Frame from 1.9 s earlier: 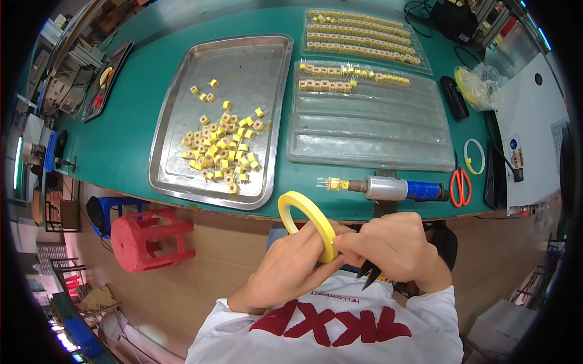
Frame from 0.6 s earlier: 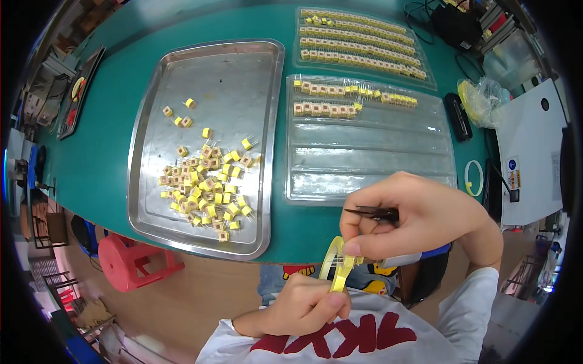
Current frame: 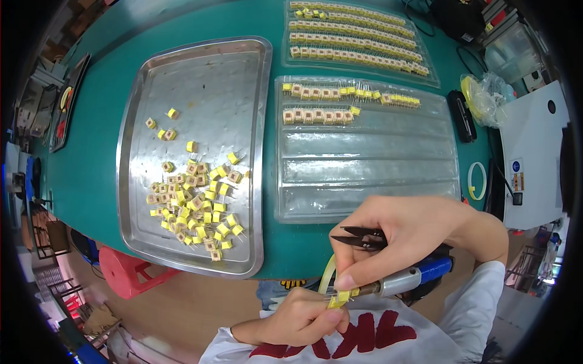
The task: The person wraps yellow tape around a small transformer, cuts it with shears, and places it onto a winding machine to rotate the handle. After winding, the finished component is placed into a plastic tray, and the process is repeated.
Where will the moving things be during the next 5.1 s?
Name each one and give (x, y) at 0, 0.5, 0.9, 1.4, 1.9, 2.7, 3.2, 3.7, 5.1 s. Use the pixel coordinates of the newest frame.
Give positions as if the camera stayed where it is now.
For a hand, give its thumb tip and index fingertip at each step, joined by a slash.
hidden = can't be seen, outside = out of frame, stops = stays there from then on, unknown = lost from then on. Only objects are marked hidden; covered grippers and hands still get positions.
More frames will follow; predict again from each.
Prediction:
yellow tape roll: (332, 280) (334, 278) (334, 278) (330, 284) (328, 283) (328, 272) (330, 265) (332, 264) (281, 253)
black thread shears: (363, 238) (404, 253) (392, 272) (472, 258) (470, 280) (501, 216) (495, 208) (455, 259) (386, 307)
winding machine crank handle: hidden hidden hidden (454, 258) (443, 263) (457, 201) (448, 199) (434, 246) hidden
small yellow transformer: (342, 297) (342, 297) (342, 297) (342, 297) (330, 250) (327, 255) (325, 254) (328, 242) (343, 270)
left hand: (341, 311)/(339, 325) (340, 312)/(338, 324) (341, 310)/(338, 323) (333, 311)/(340, 322) (325, 320)/(333, 314) (325, 294)/(334, 298) (325, 286)/(333, 291) (325, 283)/(341, 286) (327, 285)/(315, 250)
right hand: (348, 286)/(353, 279) (374, 286)/(357, 274) (360, 300)/(364, 286) (432, 240)/(433, 225) (459, 285)/(468, 260) (484, 208)/(482, 206) (471, 204)/(474, 211) (438, 267)/(442, 259) (397, 307)/(399, 303)

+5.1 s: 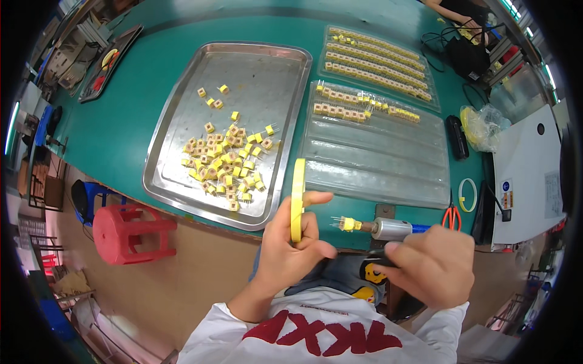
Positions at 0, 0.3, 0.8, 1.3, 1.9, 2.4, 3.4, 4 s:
yellow tape roll: (298, 200) (310, 194) (167, 172) (243, 268) (321, 274) (321, 272) (295, 277) (291, 272)
black thread shears: (383, 260) (425, 136) (368, 117) (397, 125) (391, 310) (395, 293) (372, 283) (372, 278)
small yellow transformer: (347, 224) (341, 225) (195, 192) hidden hidden hidden hidden hidden
small yellow transformer: (367, 114) (367, 114) (376, 118) (385, 122) (376, 209) (351, 297) (347, 294) (343, 292)
left hand: (333, 232)/(325, 206) (340, 229)/(333, 214) (196, 182)/(182, 163) (211, 282)/(230, 276) (346, 298)/(351, 288) (344, 299)/(350, 287) (349, 292)/(341, 282) (344, 289)/(337, 278)
right hand: (391, 268)/(395, 248) (416, 148)/(418, 123) (372, 122)/(364, 106) (390, 134)/(394, 121) (365, 305)/(357, 287) (357, 303)/(353, 285) (354, 291)/(344, 287) (354, 293)/(341, 281)

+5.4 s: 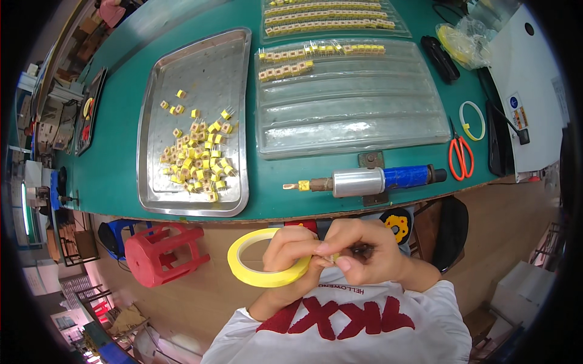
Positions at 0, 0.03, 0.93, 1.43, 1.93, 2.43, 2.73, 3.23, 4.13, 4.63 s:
yellow tape roll: (268, 258) (269, 256) (279, 261) (272, 265) (273, 257) (272, 259) (269, 260) (270, 254) (245, 200) (272, 224)
black thread shears: (361, 250) (362, 250) (378, 241) (375, 242) (383, 250) (373, 243) (373, 244) (376, 242) (398, 235) (367, 254)
small yellow transformer: (332, 258) (333, 257) (344, 270) (343, 263) (338, 266) (342, 260) (340, 259) (333, 266) (297, 190) (294, 186)
left hand: (335, 255)/(323, 242) (336, 255)/(323, 241) (346, 275)/(338, 259) (340, 261)/(335, 253) (340, 263)/(330, 252) (339, 260)/(329, 251) (338, 259)/(327, 250) (336, 262)/(326, 251) (310, 193)/(294, 178) (330, 238)/(325, 211)
right hand: (339, 264)/(324, 251) (339, 264)/(325, 249) (349, 274)/(343, 258) (351, 264)/(342, 249) (353, 270)/(337, 253) (346, 272)/(341, 252) (348, 269)/(340, 250) (346, 270)/(335, 254) (371, 239)/(368, 230) (326, 247)/(317, 224)

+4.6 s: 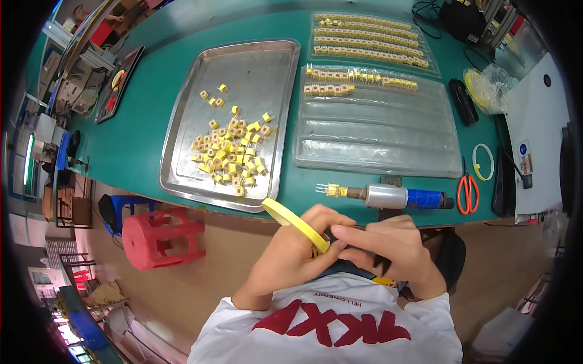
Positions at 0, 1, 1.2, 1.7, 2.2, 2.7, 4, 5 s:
yellow tape roll: (296, 226) (328, 218) (333, 216) (331, 215) (331, 220) (334, 212) (331, 214) (331, 230)
black thread shears: (381, 262) (370, 171) (374, 161) (361, 157) (359, 161) (376, 196) (496, 183) (465, 181)
winding machine crank handle: (448, 203) hidden hidden hidden hidden hidden (457, 162) (436, 173)
left hand: (346, 246)/(347, 221) (332, 227)/(358, 254) (332, 221)/(361, 253) (332, 223)/(359, 251) (331, 226)/(352, 257) (335, 225)/(364, 247) (324, 241)/(330, 257) (331, 253)/(334, 264)
right hand: (344, 252)/(343, 229) (344, 188)/(353, 180) (347, 185)/(356, 177) (339, 190)/(349, 190) (339, 185)/(347, 192) (351, 211)/(350, 197) (475, 166)/(477, 162) (450, 176)/(456, 169)

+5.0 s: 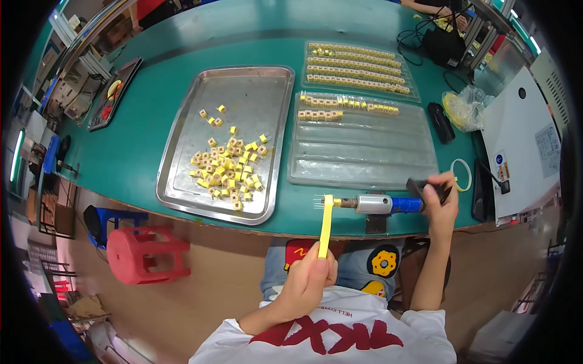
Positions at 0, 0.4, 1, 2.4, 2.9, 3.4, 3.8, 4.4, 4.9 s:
yellow tape roll: (324, 238) (328, 222) (327, 217) (328, 226) (290, 201) (203, 178) (176, 200) (318, 248) (317, 249)
black thread shears: (444, 192) (474, 219) (476, 186) hidden hidden (397, 124) (348, 115) (393, 294) (370, 267)
winding machine crank handle: (416, 187) (439, 215) (437, 186) hidden hidden (429, 211) stops
small yellow transformer: (328, 201) (330, 204) (328, 210) (333, 205) (333, 205) (227, 189) hidden hidden hidden
small yellow transformer: (339, 115) (339, 115) (339, 115) (339, 115) (339, 115) (339, 115) (342, 115) (348, 280) (345, 282)
left hand: (326, 258)/(328, 271) (326, 241)/(331, 254) (327, 234)/(334, 246) (319, 222)/(334, 244) (299, 218)/(313, 218) (232, 187)/(228, 182) (172, 233)/(167, 193) (345, 287)/(349, 266) (346, 287)/(345, 272)
right hand: (429, 189)/(434, 182) (458, 226)/(466, 210) (460, 190)/(461, 178) (362, 231)/(351, 221) (372, 247)/(363, 235) (393, 131)/(386, 117) (346, 118)/(347, 108) (367, 283)/(357, 266) (350, 290)/(348, 274)

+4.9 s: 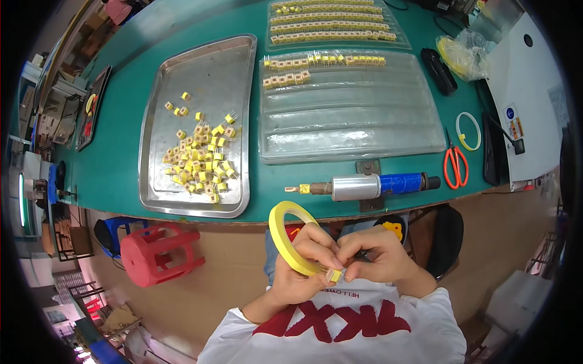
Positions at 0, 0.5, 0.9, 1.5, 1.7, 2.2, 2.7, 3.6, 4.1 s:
yellow tape roll: (299, 238) (271, 245) (265, 251) (278, 236) (272, 238) (267, 243) (269, 236) (269, 247) (263, 256)
black thread shears: (363, 256) (358, 243) (359, 245) (356, 244) (358, 243) (356, 245) (361, 249) (359, 253) (354, 252)
small yellow transformer: (334, 275) (331, 269) (333, 266) (329, 265) (330, 262) (331, 259) (329, 250) (333, 271) (331, 269)
left hand: (335, 280)/(334, 262) (338, 266)/(333, 259) (339, 262)/(333, 258) (334, 262)/(328, 251) (336, 257)/(327, 248) (337, 255)/(327, 247) (337, 260)/(319, 236) (340, 266)/(331, 259) (335, 263)/(329, 260)
right hand: (340, 285)/(339, 264) (340, 272)/(334, 260) (340, 268)/(333, 259) (332, 275)/(330, 254) (335, 270)/(330, 254) (338, 267)/(329, 252) (335, 257)/(331, 239) (338, 276)/(338, 255) (336, 272)/(332, 251)

